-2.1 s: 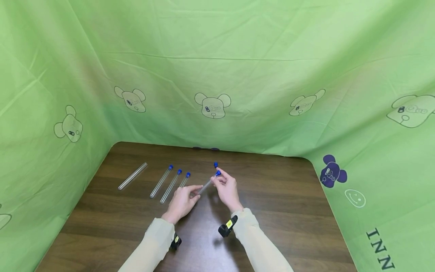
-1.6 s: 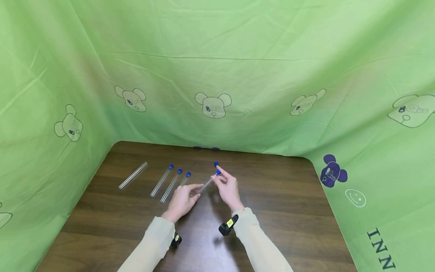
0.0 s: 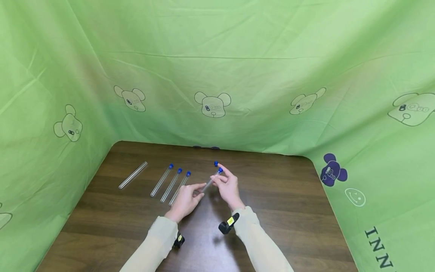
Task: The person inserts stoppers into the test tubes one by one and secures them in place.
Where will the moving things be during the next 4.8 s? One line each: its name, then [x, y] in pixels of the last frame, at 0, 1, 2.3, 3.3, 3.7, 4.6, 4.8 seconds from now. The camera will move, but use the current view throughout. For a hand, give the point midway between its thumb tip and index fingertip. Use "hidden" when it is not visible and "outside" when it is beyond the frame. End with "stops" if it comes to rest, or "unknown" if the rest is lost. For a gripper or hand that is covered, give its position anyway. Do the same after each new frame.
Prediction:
clear test tube: [207, 184] [209, 185] [208, 185] [202, 186] [197, 185] [182, 184] [179, 184]
blue stopper: [220, 170] [221, 171] [221, 171] [213, 174] [208, 172] [192, 169] [188, 170]
left hand: [216, 189] [218, 188] [217, 188] [209, 191] [204, 190] [190, 188] [186, 189]
right hand: [227, 170] [227, 169] [227, 170] [227, 173] [229, 171] [232, 161] [232, 161]

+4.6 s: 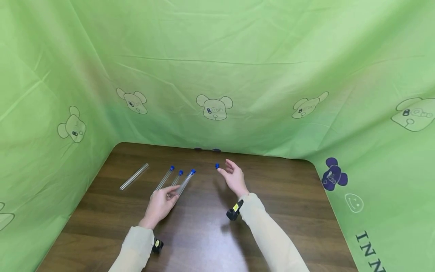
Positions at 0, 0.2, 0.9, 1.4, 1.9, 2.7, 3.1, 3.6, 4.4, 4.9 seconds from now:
clear test tube: [183, 187] [179, 186] [163, 184] [157, 180] [155, 179] stops
blue stopper: [193, 172] [189, 172] [172, 169] [167, 167] [165, 166] stops
blue stopper: [217, 165] [217, 165] [217, 165] [217, 165] [217, 167] [218, 170] [219, 172] [220, 174] hidden hidden
left hand: [190, 191] [187, 192] [171, 189] [165, 184] [164, 183] stops
right hand: [233, 164] [233, 164] [229, 168] [227, 168] [226, 167] [227, 170] [228, 172] stops

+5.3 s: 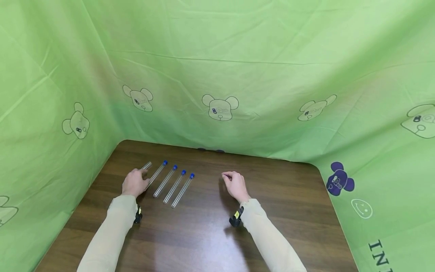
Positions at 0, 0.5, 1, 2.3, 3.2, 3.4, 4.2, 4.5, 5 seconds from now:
clear test tube: [138, 174] [137, 174] [137, 174] [139, 176] [146, 171] [149, 169] [158, 164] [160, 164] [167, 167]
blue stopper: hidden [234, 175] [238, 176] [240, 178] [241, 181] stops
left hand: [159, 175] [148, 175] [144, 178] [145, 182] [153, 177] [156, 175] [166, 170] [169, 169] [176, 172]
right hand: [234, 174] [242, 173] [247, 175] [249, 177] [250, 179] [250, 180] [250, 181] stops

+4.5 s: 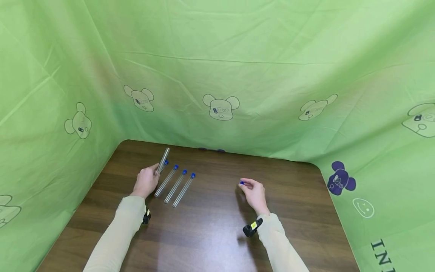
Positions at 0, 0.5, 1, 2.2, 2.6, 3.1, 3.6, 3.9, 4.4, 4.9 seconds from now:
clear test tube: [161, 164] [169, 167] [173, 169] [185, 172] [190, 175] [195, 179] [199, 182] [201, 182] [205, 183] [208, 183]
left hand: [170, 168] [177, 171] [182, 173] [193, 177] [198, 179] [203, 184] [206, 187] [209, 187] [213, 188] [215, 188]

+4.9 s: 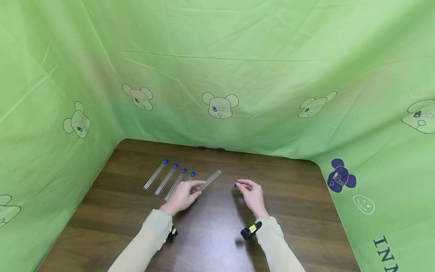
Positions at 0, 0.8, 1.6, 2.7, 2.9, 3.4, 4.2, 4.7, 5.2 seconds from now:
clear test tube: [208, 182] [212, 185] [216, 188] [220, 191] stops
left hand: [215, 187] [220, 190] [223, 195] [225, 198] stops
right hand: [249, 182] [248, 181] [247, 178] [247, 174] stops

